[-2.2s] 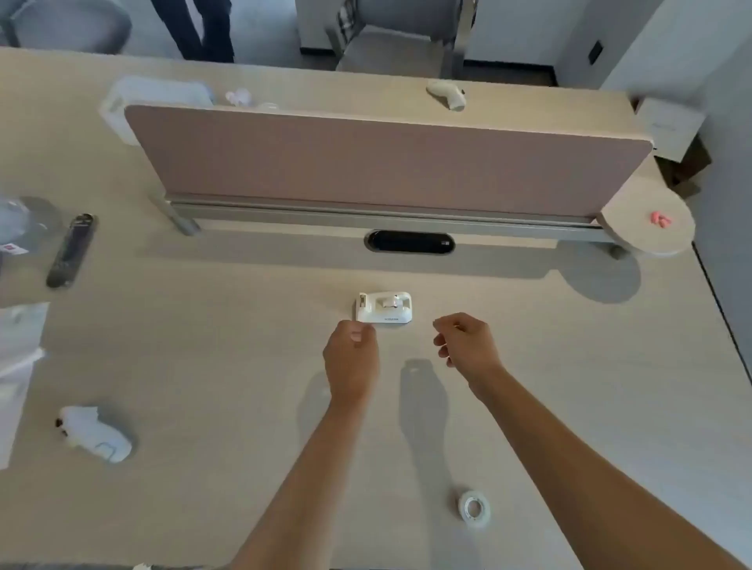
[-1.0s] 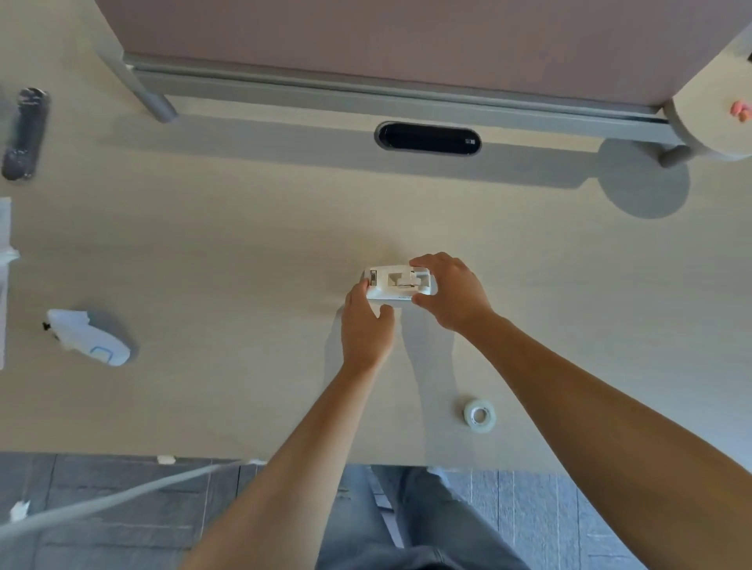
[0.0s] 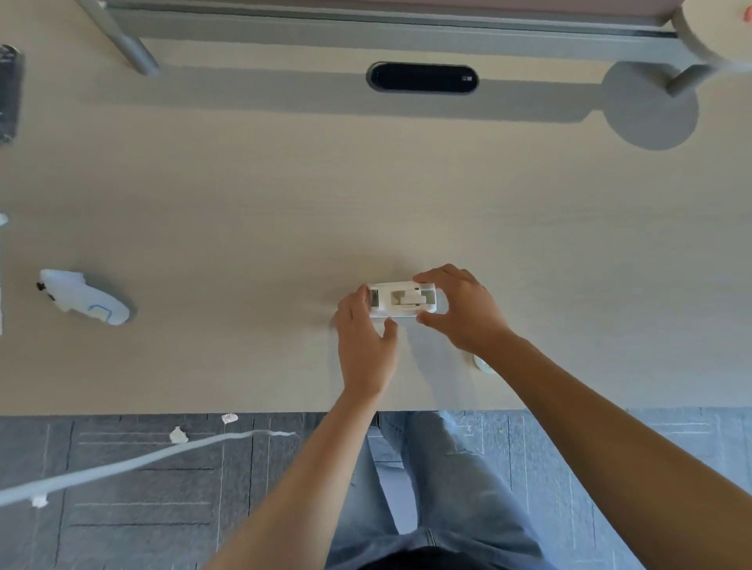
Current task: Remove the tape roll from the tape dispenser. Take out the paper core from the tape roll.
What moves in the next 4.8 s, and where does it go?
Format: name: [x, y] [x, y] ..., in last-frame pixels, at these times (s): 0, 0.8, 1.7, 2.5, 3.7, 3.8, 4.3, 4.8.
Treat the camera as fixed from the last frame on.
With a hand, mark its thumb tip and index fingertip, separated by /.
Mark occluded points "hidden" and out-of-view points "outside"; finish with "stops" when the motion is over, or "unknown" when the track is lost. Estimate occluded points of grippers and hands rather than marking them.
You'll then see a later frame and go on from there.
white tape dispenser: [402, 300] [403, 303] [406, 334] [406, 341] [402, 332] stops
thin, nearly empty tape roll: [411, 297] [415, 300] [416, 325] [432, 321] [461, 409] [460, 412] [452, 396] [470, 404]
small white square core: [412, 299] [414, 304] hidden [429, 334] [460, 428] [459, 432] [454, 416] [480, 427]
left hand: [387, 322]/[368, 289] [391, 323]/[369, 293] [393, 369]/[392, 346] [392, 374]/[385, 358] [451, 422]/[459, 426] [452, 426]/[459, 437] [446, 411]/[449, 418] [471, 420]/[470, 418]
right hand: [422, 315]/[417, 279] [418, 325]/[418, 287] [411, 338]/[409, 328] [442, 335]/[440, 332] [476, 442]/[466, 424] [476, 440]/[465, 426] [455, 421]/[461, 408] [478, 431]/[486, 420]

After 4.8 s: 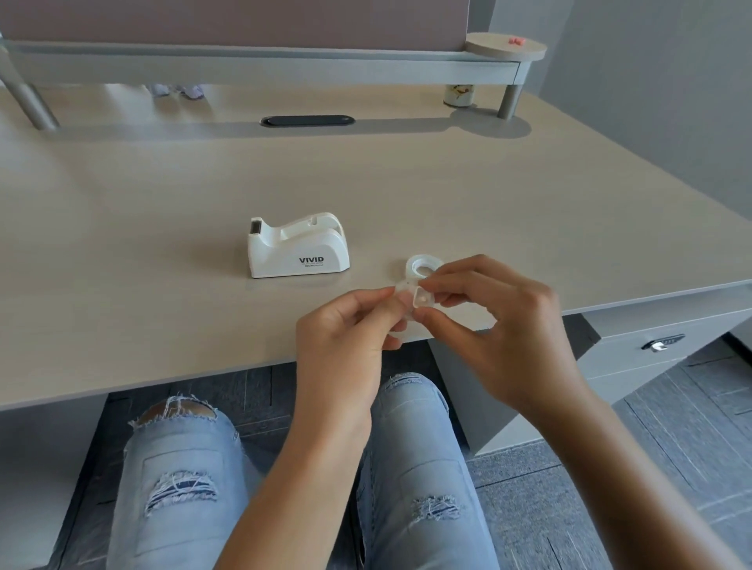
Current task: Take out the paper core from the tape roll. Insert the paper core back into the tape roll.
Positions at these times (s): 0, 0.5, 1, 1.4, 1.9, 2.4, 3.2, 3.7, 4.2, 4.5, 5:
thin, nearly empty tape roll: [409, 301] [460, 303] [495, 277] [498, 282] [498, 282] hidden hidden hidden hidden hidden hidden
full clear tape roll: [424, 268] [424, 268] [432, 270] [438, 272] [436, 308] [420, 289] [438, 277] [441, 269] [440, 267] [436, 267] [435, 262]
small white square core: [423, 297] [486, 295] [549, 253] [537, 248] [504, 256] [478, 274] [456, 286] [457, 281] [453, 286] [453, 284] [457, 272]
left hand: [407, 293]/[407, 298] [470, 294]/[472, 297] [489, 261]/[487, 253] [445, 275]/[446, 250] [438, 346]/[437, 312] [410, 298]/[422, 291] [442, 301]/[443, 274] [437, 300]/[443, 270] [435, 291]/[445, 265] [431, 296]/[437, 266] [435, 286]/[439, 271]
right hand: [422, 301]/[429, 287] [494, 303]/[497, 293] [561, 258]/[559, 245] [550, 254]/[544, 240] [519, 259]/[511, 247] [484, 290]/[491, 262] [452, 309]/[455, 278] [473, 297]/[477, 265] [472, 298]/[464, 271] [467, 299]/[470, 273] [477, 283]/[475, 261]

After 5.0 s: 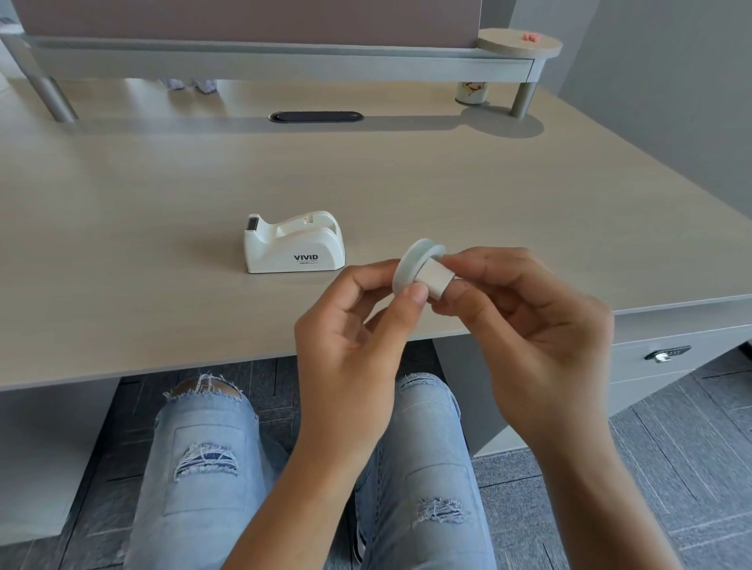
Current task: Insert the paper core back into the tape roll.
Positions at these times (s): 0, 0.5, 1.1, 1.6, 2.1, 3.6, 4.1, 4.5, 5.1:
full clear tape roll: [417, 266] [417, 268] [418, 270] [424, 272] [417, 270] [395, 277] [402, 283] [386, 259] [328, 233]
small white square core: [435, 277] [428, 277] [428, 272] [431, 275] [417, 273] [397, 277] [405, 285] [397, 260] [327, 234]
left hand: [414, 290]/[417, 276] [418, 292]/[415, 276] [401, 286]/[414, 272] [402, 286]/[423, 274] [410, 290]/[409, 271] [387, 288]/[379, 279] [397, 291]/[394, 282] [362, 278]/[373, 263] [302, 236]/[303, 221]
right hand: [454, 289]/[452, 267] [454, 281]/[444, 267] [444, 288]/[445, 257] [451, 273]/[449, 241] [439, 289]/[430, 274] [409, 288]/[409, 271] [417, 290]/[408, 276] [405, 268]/[418, 252] [349, 232]/[326, 228]

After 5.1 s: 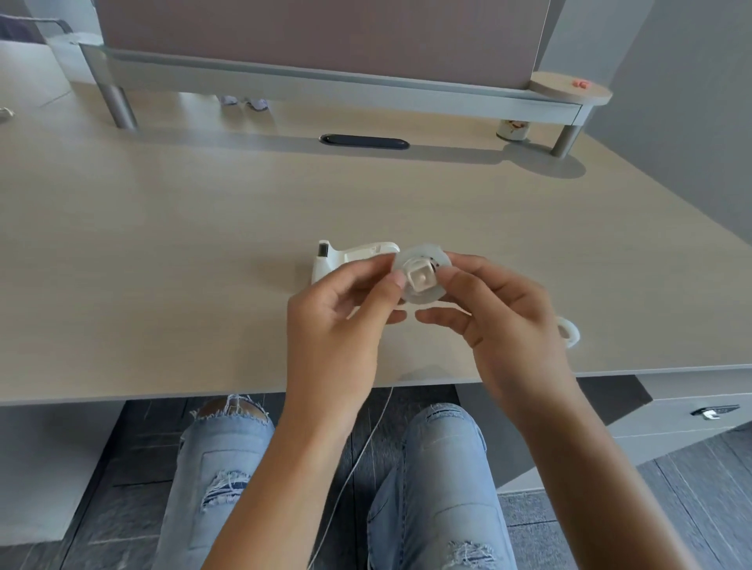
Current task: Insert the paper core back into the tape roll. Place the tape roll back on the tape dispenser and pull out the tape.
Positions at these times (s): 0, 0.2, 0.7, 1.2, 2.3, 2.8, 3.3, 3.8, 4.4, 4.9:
white tape dispenser: [350, 261] [350, 261] [350, 261] [350, 261] [361, 276] [362, 277] [361, 277] [377, 280] stops
full clear tape roll: [422, 274] [422, 272] [423, 239] [386, 235] [379, 245] [372, 249] [368, 251] [371, 252] [382, 250] [382, 249]
small white square core: [421, 275] [421, 271] [422, 243] [386, 241] [377, 253] [373, 257] [368, 258] hidden hidden hidden
left hand: [395, 274]/[394, 259] [401, 274]/[402, 259] [355, 260]/[336, 235] [362, 247]/[357, 223] [353, 282]/[319, 237] [350, 283]/[315, 238] [353, 282]/[303, 228] [365, 253]/[367, 241] [372, 238]/[375, 246] [370, 237]/[378, 243]
right hand: [441, 274]/[426, 271] [437, 278]/[426, 267] [425, 244]/[429, 236] [393, 244]/[394, 231] [379, 254]/[378, 241] [379, 251]/[375, 244] [375, 247]/[369, 244] [385, 251]/[392, 249] [390, 251]/[393, 246] [383, 250]/[388, 245]

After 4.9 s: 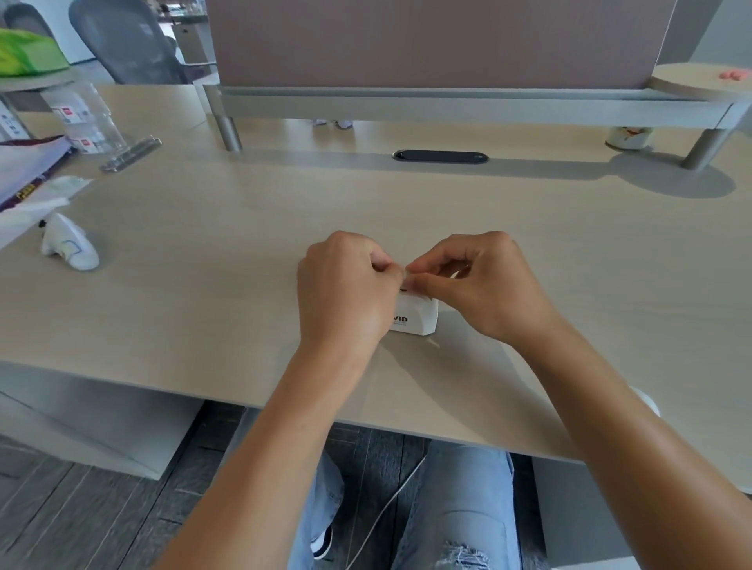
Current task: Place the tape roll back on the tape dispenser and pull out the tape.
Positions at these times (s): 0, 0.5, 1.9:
white tape dispenser: [407, 310] [407, 310] [390, 309]
full clear tape roll: [405, 280] [394, 281] [390, 282]
left hand: [391, 267]/[400, 274] [355, 248]/[365, 252] [305, 277]/[312, 278]
right hand: [408, 281]/[415, 275] [399, 284]/[404, 272] [341, 270]/[358, 264]

